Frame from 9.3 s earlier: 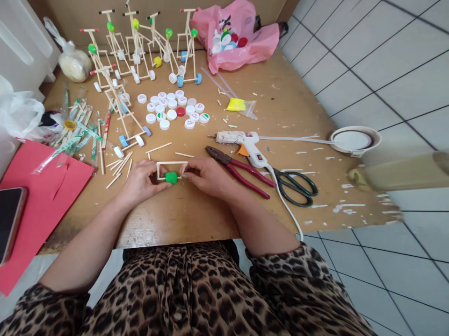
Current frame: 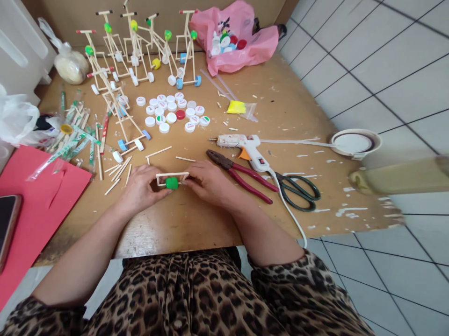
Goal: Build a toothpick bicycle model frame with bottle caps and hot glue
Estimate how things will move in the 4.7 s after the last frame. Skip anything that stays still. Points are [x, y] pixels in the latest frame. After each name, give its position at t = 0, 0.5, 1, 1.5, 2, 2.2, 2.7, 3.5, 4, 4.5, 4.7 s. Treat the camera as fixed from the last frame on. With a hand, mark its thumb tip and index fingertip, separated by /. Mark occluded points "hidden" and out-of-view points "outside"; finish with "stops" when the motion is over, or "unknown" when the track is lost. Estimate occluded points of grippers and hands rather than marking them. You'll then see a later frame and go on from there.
wooden stick frame with green bottle-cap wheel: [172, 179] [172, 179] [172, 179] [172, 179] [171, 179] [172, 180] [171, 179] [171, 175] [172, 172] stops
left hand: [168, 186]/[164, 184] [168, 186]/[164, 184] [168, 186]/[163, 184] [168, 186]/[163, 184] [167, 186]/[163, 184] [167, 186]/[164, 183] [167, 187]/[165, 182] [165, 185]/[166, 178] [161, 171]/[162, 173] stops
right hand: [181, 179]/[183, 185] [181, 179]/[183, 185] [181, 179]/[183, 185] [181, 179]/[183, 184] [182, 179]/[183, 184] [182, 180]/[183, 184] [182, 179]/[182, 183] [183, 178]/[181, 184] [186, 179]/[178, 184] [194, 161]/[191, 161] [196, 157]/[196, 159]

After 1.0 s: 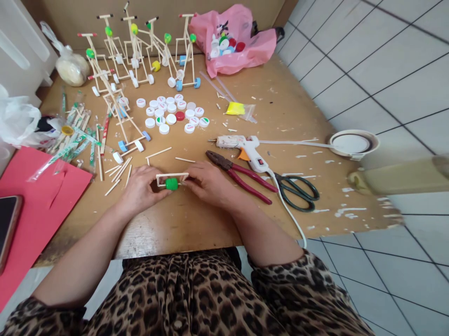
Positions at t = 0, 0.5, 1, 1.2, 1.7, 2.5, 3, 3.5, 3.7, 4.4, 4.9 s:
wooden stick frame with green bottle-cap wheel: [172, 180] [172, 180] [171, 180] [172, 180] [171, 180] [171, 176] [172, 173] stops
short wooden stick: [186, 160] [186, 160] [186, 160] [186, 160] [186, 160] [186, 160] [186, 160] [190, 160] [188, 155] [191, 154] [192, 153]
left hand: [168, 187]/[163, 185] [167, 186]/[163, 184] [167, 187]/[163, 185] [167, 187]/[164, 184] [167, 187]/[165, 183] [165, 186]/[165, 179] [161, 172]/[162, 173] [161, 169]/[163, 173] [162, 169]/[162, 173] [162, 167]/[161, 169] [174, 184]/[174, 176]
right hand: [181, 180]/[183, 185] [181, 180]/[183, 185] [182, 180]/[182, 184] [182, 180]/[183, 184] [182, 180]/[182, 184] [183, 179]/[181, 185] [185, 179]/[178, 184] [194, 162]/[191, 162] [196, 158]/[195, 160] [200, 157]/[200, 158] [189, 173]/[184, 175]

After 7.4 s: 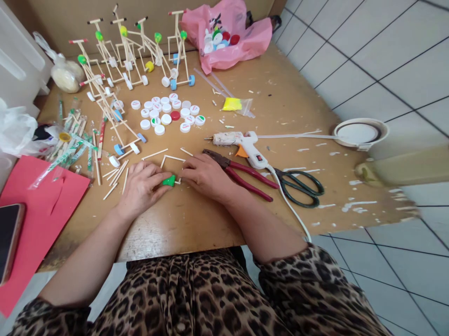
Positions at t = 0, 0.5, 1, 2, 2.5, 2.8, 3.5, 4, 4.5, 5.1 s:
left hand: [171, 182]/[172, 176] [170, 184]/[171, 173] [167, 182]/[169, 168] [141, 164]/[142, 153] [160, 178]/[152, 172] [163, 181]/[152, 183] [160, 178]/[153, 179] [158, 176]/[154, 176] [161, 178]/[158, 172] [157, 174]/[157, 168]
right hand: [179, 174]/[179, 178] [180, 174]/[178, 178] [175, 178]/[173, 170] [170, 171]/[174, 164] [191, 156]/[182, 151] [191, 160]/[183, 151] [190, 161]/[183, 152] stops

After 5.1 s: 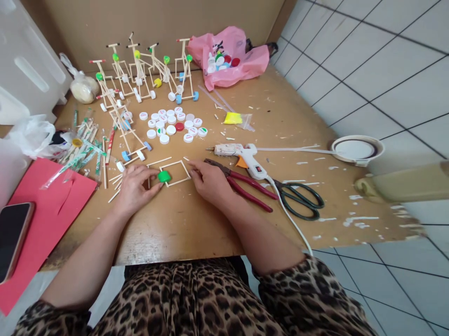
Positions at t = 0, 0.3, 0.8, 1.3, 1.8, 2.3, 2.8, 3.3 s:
short wooden stick: [188, 161] [188, 161] [188, 161] [183, 157] [185, 150] [191, 148] [187, 150] [184, 152]
long wooden stick: [160, 161] [160, 161] [160, 161] [160, 161] [160, 161] [159, 162] [158, 156] [145, 171]
left hand: [160, 180]/[161, 174] [158, 178]/[160, 171] [159, 180]/[160, 171] [158, 180]/[160, 173] [162, 178]/[163, 170] [142, 166]/[145, 165] [145, 161]/[148, 164] [138, 179]/[142, 177]
right hand: [192, 170]/[183, 163] [192, 170]/[182, 162] [201, 159]/[197, 157] [193, 156]/[191, 157] [192, 153]/[187, 153] [194, 151]/[191, 153] [192, 152]/[189, 154] [190, 153]/[188, 156]

